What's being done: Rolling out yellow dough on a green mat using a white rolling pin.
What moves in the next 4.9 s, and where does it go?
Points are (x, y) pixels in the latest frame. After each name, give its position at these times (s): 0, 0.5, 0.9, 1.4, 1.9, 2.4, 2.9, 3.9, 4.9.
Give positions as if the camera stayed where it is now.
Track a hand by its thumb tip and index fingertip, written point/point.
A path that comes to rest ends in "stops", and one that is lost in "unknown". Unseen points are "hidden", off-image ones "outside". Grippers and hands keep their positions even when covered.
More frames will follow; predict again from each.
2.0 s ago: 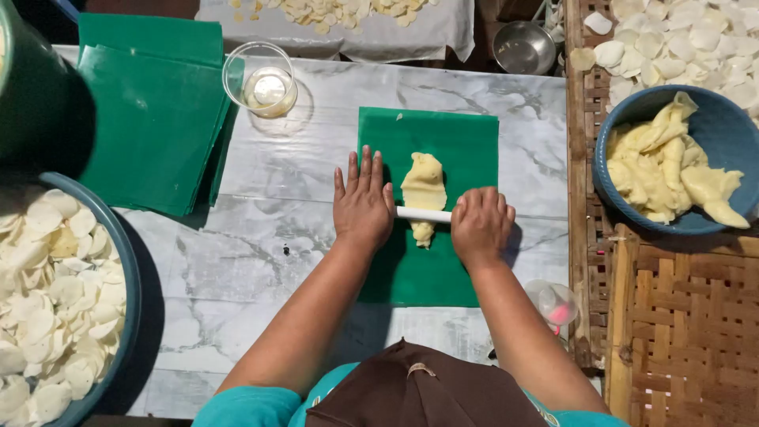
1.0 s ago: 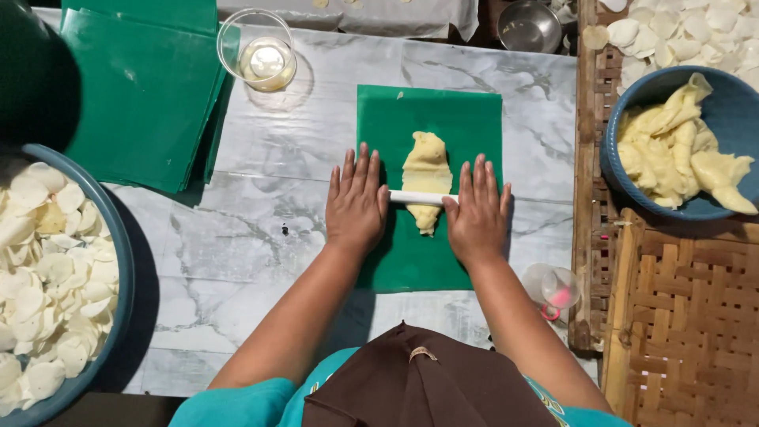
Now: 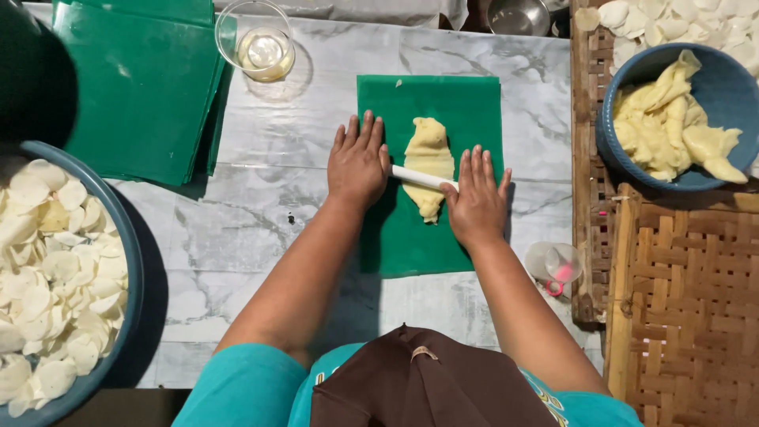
white rolling pin: (422, 179) (422, 166) (424, 172) (426, 148) (422, 173) (434, 142) (430, 154) (437, 123) (433, 136)
left hand: (385, 148)/(379, 120) (398, 128)/(399, 97) (400, 135)/(401, 100) (406, 89)/(400, 54) (393, 142)/(395, 107) (401, 113)/(404, 76) (398, 128)/(399, 91) (408, 88)/(407, 53) (404, 107)/(402, 78)
right hand: (441, 184)/(466, 153) (452, 151)/(473, 131) (439, 188)/(456, 162) (458, 124)/(491, 109) (443, 194)/(464, 165) (451, 155)/(484, 125) (446, 171)/(480, 144) (462, 121)/(492, 101) (447, 145)/(484, 119)

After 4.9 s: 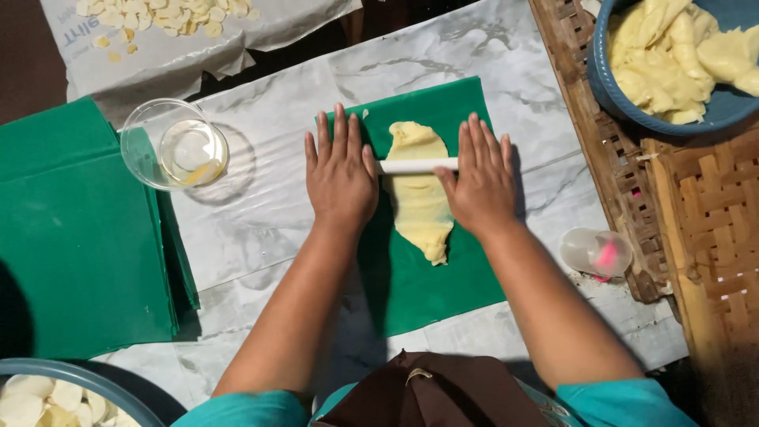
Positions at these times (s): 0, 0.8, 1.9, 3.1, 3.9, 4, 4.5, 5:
white rolling pin: (414, 166) (408, 181) (416, 218) (396, 150) (397, 167) (395, 171) (409, 169) (407, 158)
left hand: (370, 149)/(353, 115) (369, 164)/(348, 131) (375, 197)/(354, 156) (354, 122)/(324, 83) (376, 183)/(357, 152) (377, 182)/(362, 161) (360, 173)/(350, 154) (364, 143)/(338, 103)
right hand: (433, 169)/(464, 125) (428, 169)/(447, 125) (441, 187)/(447, 146) (414, 119)/(439, 66) (407, 138)/(410, 127) (410, 165)/(414, 157) (464, 159)/(444, 142) (434, 154)/(444, 110)

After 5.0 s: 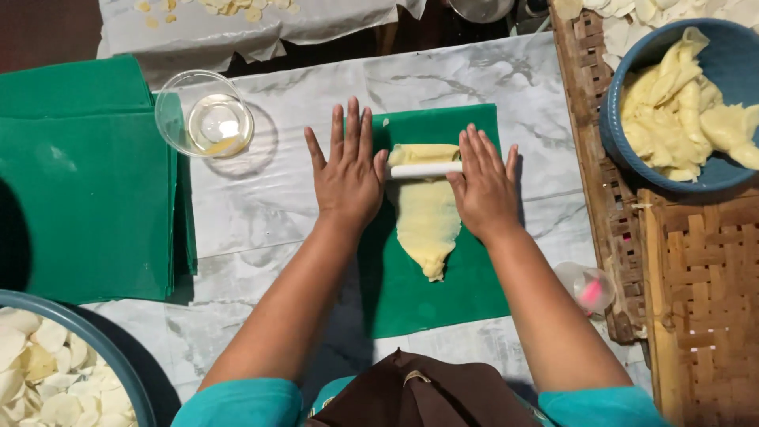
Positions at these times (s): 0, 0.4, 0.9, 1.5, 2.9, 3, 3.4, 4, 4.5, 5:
white rolling pin: (421, 171) (414, 161) (424, 164) (422, 154) (420, 165) (420, 176) (421, 211) (428, 251) (428, 255) (433, 226)
left hand: (385, 150)/(367, 109) (376, 118)/(353, 76) (377, 139)/(356, 110) (376, 145)/(364, 107) (378, 106)/(355, 63) (379, 131)/(361, 89) (374, 192)/(355, 151) (390, 264)/(380, 225) (401, 273)/(381, 235) (406, 221)/(383, 187)
right hand: (447, 172)/(462, 134) (442, 131)/(466, 96) (439, 166)/(466, 132) (450, 161)/(464, 123) (456, 112)/(486, 79) (456, 133)/(475, 95) (460, 180)/(477, 148) (457, 257)/(463, 216) (465, 281)/(476, 241) (448, 220)/(462, 190)

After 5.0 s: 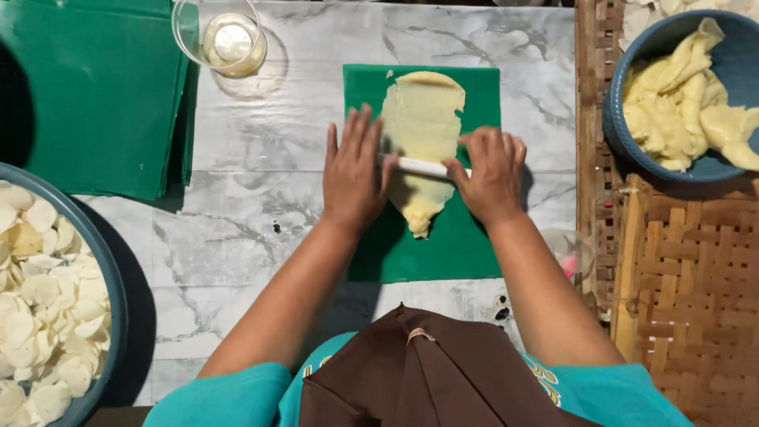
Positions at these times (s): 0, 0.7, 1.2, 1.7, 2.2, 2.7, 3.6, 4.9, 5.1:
white rolling pin: (423, 167) (442, 137) (427, 185) (423, 189) (418, 190) (415, 196) (409, 207) (412, 189) (413, 201)
left hand: (398, 156)/(381, 118) (415, 160)/(405, 137) (387, 164)/(378, 123) (382, 177)/(372, 138) (364, 149)/(348, 100) (373, 163)/(361, 125) (366, 176)/(352, 133) (375, 134)/(348, 93) (378, 172)/(363, 134)
right hand: (439, 164)/(459, 139) (482, 181)/(483, 161) (447, 195)/(471, 154) (442, 196)/(472, 156) (460, 163)/(480, 132) (447, 189)/(470, 156) (442, 192)/(467, 154) (447, 154)/(476, 123) (440, 179)/(464, 145)

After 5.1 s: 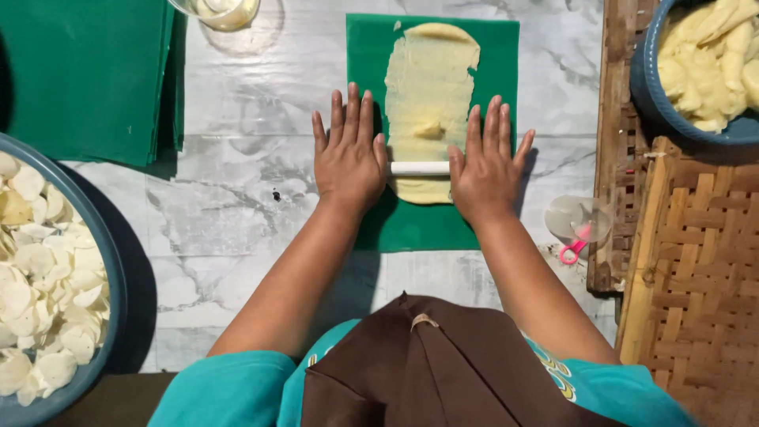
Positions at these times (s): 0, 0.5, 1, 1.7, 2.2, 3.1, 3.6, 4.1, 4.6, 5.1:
white rolling pin: (420, 168) (422, 202) (421, 186) (416, 203) (422, 235) (426, 119) (421, 134) (423, 150) (422, 168) (424, 191)
left hand: (383, 137)/(367, 95) (381, 198)/(371, 160) (382, 155)/(366, 113) (373, 194)/(358, 156) (391, 239)/(387, 200) (392, 73)/(372, 22) (386, 108)/(368, 60) (380, 115)/(361, 68) (374, 117)/(345, 74) (380, 137)/(344, 94)
right hand: (449, 146)/(476, 107) (474, 208)/(456, 189) (450, 169)/(470, 131) (453, 197)/(468, 166) (456, 245)/(458, 211) (454, 86)/(482, 43) (449, 117)/(476, 72) (459, 116)/(483, 78) (456, 112)/(483, 69) (458, 137)/(487, 97)

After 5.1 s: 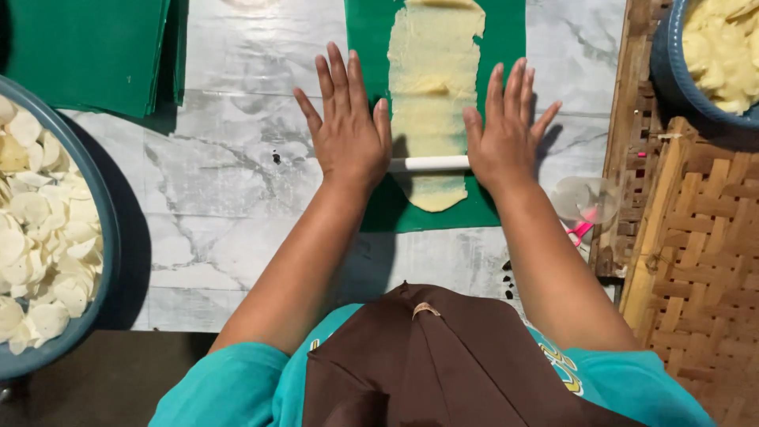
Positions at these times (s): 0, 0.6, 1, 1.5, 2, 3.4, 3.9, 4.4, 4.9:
white rolling pin: (428, 164) (435, 218) (436, 144) (428, 64) (426, 60) (410, 114) (428, 131) (422, 122) (421, 102)
left hand: (386, 103)/(352, 55) (378, 226)/(387, 195) (365, 143)/(388, 123) (391, 43)/(369, 6) (394, 43)/outside (393, 160)/(362, 114) (391, 181)/(371, 135) (351, 168)/(342, 124) (396, 59)/(383, 16)
right hand: (466, 109)/(499, 68) (464, 230)/(476, 192) (489, 159)/(482, 129) (457, 53)/(490, 9) (448, 51)/(484, 2) (451, 124)/(470, 80) (466, 155)/(475, 120) (433, 135)/(455, 95) (441, 86)/(469, 43)

